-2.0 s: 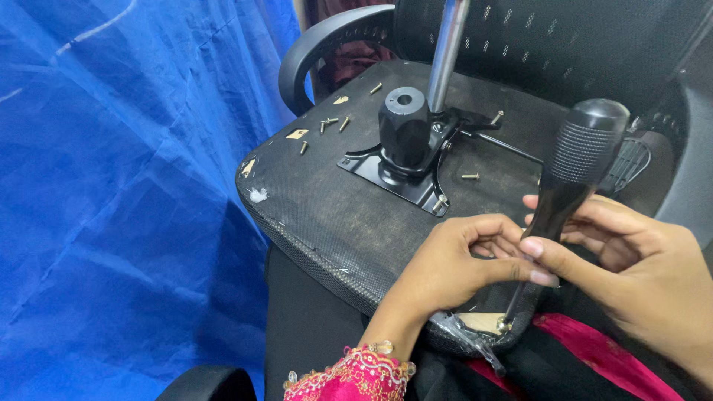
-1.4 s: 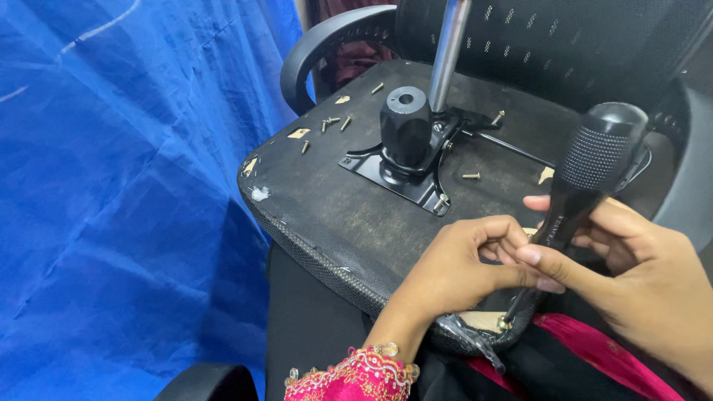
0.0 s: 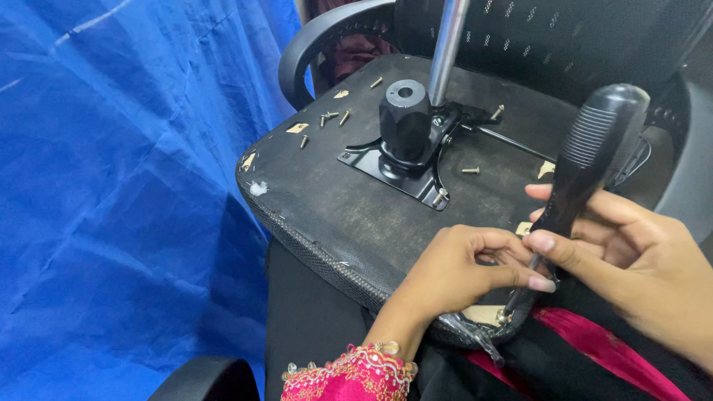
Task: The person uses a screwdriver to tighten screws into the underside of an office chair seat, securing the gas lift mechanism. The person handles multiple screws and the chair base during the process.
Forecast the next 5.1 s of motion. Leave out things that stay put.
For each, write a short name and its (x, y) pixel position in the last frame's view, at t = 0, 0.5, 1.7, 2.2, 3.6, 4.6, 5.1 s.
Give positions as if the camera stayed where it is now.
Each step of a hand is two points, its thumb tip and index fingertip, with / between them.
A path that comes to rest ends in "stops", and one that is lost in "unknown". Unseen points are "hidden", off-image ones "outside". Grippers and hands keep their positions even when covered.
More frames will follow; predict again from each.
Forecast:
black-handled screwdriver: (567, 198) (545, 199) (545, 196) (543, 196) (549, 195) (559, 193) (555, 192)
left hand: (534, 279)/(534, 270) (523, 286)/(532, 270) (523, 294)/(525, 282) (530, 299)/(515, 284) (533, 301)/(514, 287) (524, 299)/(529, 287) (533, 302)/(518, 290)
right hand: (546, 245)/(537, 196) (533, 250)/(514, 187) (528, 243)/(517, 195) (545, 237)/(522, 197) (548, 235)/(530, 195) (538, 234)/(538, 191) (552, 232)/(535, 194)

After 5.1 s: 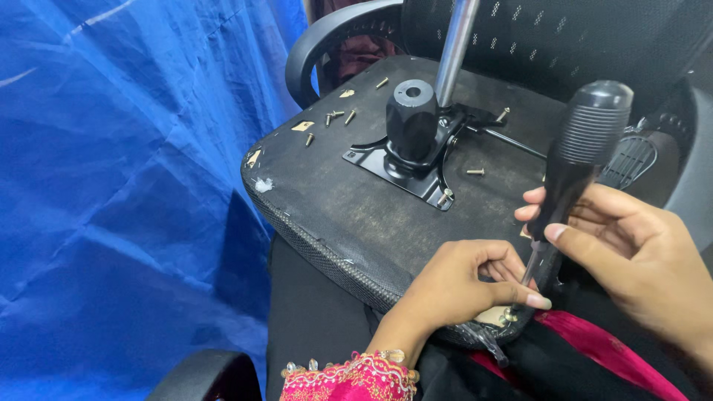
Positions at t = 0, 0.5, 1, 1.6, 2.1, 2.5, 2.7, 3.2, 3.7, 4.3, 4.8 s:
black-handled screwdriver: (561, 193) (569, 195) (567, 195) (556, 194) (581, 204) (608, 209) (612, 209) (626, 205) (611, 205) (607, 206) (617, 184)
black office chair seat with gas lift mechanism: (429, 185) (429, 185) (429, 185) (429, 185) (429, 185) (429, 185) (429, 185) (429, 185) (429, 185) (432, 184) (449, 172)
small metal screw: (509, 316) (507, 319) (508, 318) (511, 318) (509, 313) (493, 291) (501, 287) (480, 265) (475, 255) (475, 225) (475, 225)
left hand: (538, 302)/(523, 290) (525, 293)/(531, 279) (535, 300)/(530, 287) (542, 305)/(523, 285) (531, 300)/(534, 290) (515, 325)/(513, 280) (502, 312)/(501, 275) (480, 267)/(478, 261) (475, 242)/(458, 227) (461, 229)/(407, 198) (475, 237)/(473, 222)
right hand: (558, 232)/(541, 195) (556, 232)/(548, 188) (555, 238)/(544, 192) (557, 231)/(540, 187) (561, 239)/(552, 205) (572, 228)/(567, 208) (576, 220)/(569, 206) (615, 194)/(604, 190) (599, 200)/(587, 195) (604, 195)/(596, 188) (609, 177)/(594, 176)

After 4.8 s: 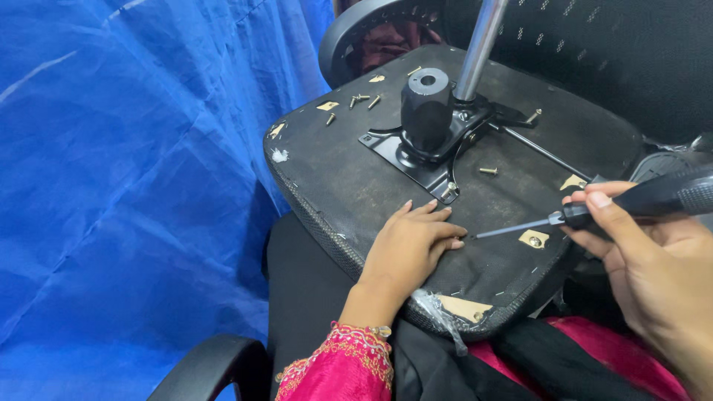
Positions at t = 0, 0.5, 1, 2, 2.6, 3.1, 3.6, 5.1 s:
black-handled screwdriver: (610, 208) (676, 161) (616, 161) (584, 179) (588, 164) (596, 160) (589, 159) (584, 159)
black office chair seat with gas lift mechanism: (441, 177) (468, 176) (476, 165) (506, 150) (516, 172) stops
small metal screw: (536, 241) (536, 241) (536, 241) (536, 241) (536, 241) (536, 241) (536, 241) (560, 256)
left hand: (461, 245)/(462, 230) (459, 237)/(464, 222) (592, 235)/(566, 222) (700, 282)/(594, 271) (574, 261)/(547, 226) (509, 212)/(507, 207) (575, 209)/(563, 189) (585, 205)/(570, 195)
right hand: (602, 200)/(588, 197) (667, 139)/(654, 145) (600, 156)/(599, 171) (568, 194)/(571, 194) (586, 185)/(566, 175) (595, 172)/(574, 162) (580, 181)/(561, 170) (559, 157)/(570, 146)

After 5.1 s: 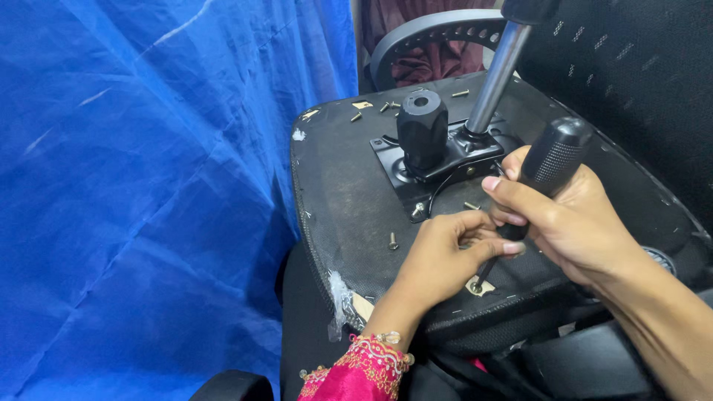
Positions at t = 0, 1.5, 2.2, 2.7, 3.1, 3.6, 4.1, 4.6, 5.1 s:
left hand: (512, 247)/(511, 235) (510, 245)/(510, 231) (505, 245)/(508, 234) (510, 253)/(511, 240) (507, 246)/(510, 223) (507, 247)/(511, 223) (506, 251)/(505, 221) (506, 245)/(506, 214) (509, 250)/(506, 221)
right hand: (493, 187)/(509, 181) (519, 223)/(510, 188) (510, 228)/(509, 191) (517, 229)/(511, 199) (514, 232)/(504, 197) (513, 233)/(512, 200) (514, 230)/(508, 193) (515, 225)/(509, 194) (518, 219)/(513, 169)

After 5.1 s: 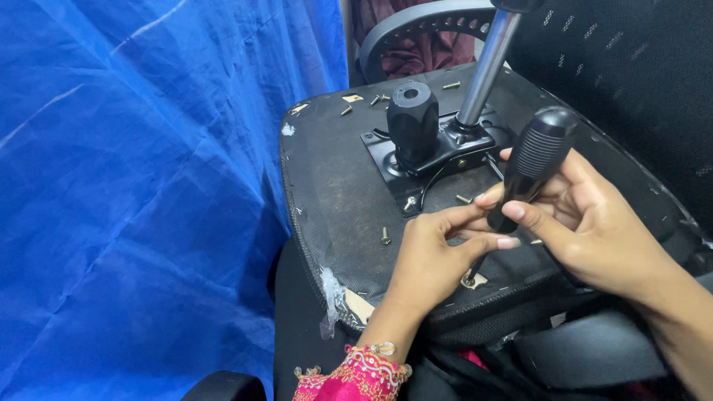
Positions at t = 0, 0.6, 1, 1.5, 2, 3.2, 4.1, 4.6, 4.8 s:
black-handled screwdriver: (517, 193) (507, 195) (521, 199) (556, 166) (521, 196) (516, 196) (521, 194) (530, 195) (530, 195)
left hand: (501, 241)/(498, 212) (491, 237)/(498, 220) (495, 239)/(501, 222) (525, 223)/(517, 204) (503, 237)/(501, 219) (506, 245)/(494, 205) (504, 242)/(501, 233) (510, 246)/(502, 239) (502, 246)/(505, 236)
right hand: (510, 210)/(505, 159) (501, 226)/(500, 185) (504, 216)/(508, 189) (535, 180)/(531, 155) (505, 217)/(501, 182) (505, 216)/(502, 151) (563, 147)/(510, 167) (511, 159)/(522, 190) (512, 172)/(523, 195)

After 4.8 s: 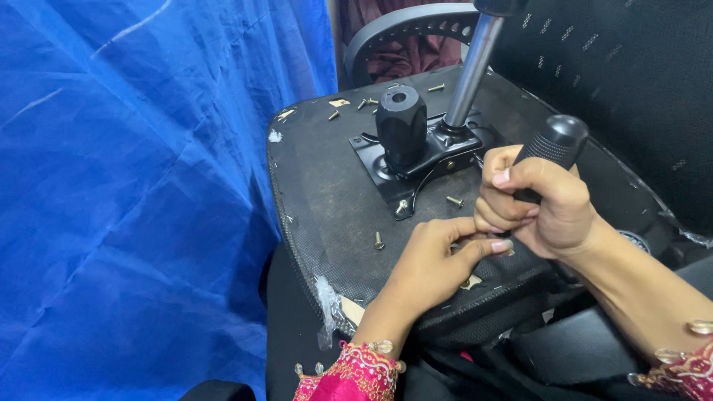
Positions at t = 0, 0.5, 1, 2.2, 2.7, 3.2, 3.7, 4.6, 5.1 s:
black-handled screwdriver: (524, 196) (527, 191) (513, 190) (506, 190) (505, 192) (506, 191) (502, 192) (531, 198) (492, 196)
left hand: (498, 246)/(499, 236) (503, 249)/(500, 235) (497, 236)/(495, 230) (485, 232)/(486, 236) (492, 235)/(486, 243) (492, 237)/(486, 245) (490, 238)/(485, 240) (494, 243)/(494, 240) (483, 240)/(477, 243)
right hand: (506, 174)/(518, 196) (525, 170)/(534, 189) (500, 166)/(512, 183) (510, 106)/(512, 130) (529, 103)/(517, 151) (535, 103)/(519, 150) (532, 95)/(499, 137) (613, 99)/(551, 174) (530, 87)/(500, 172)

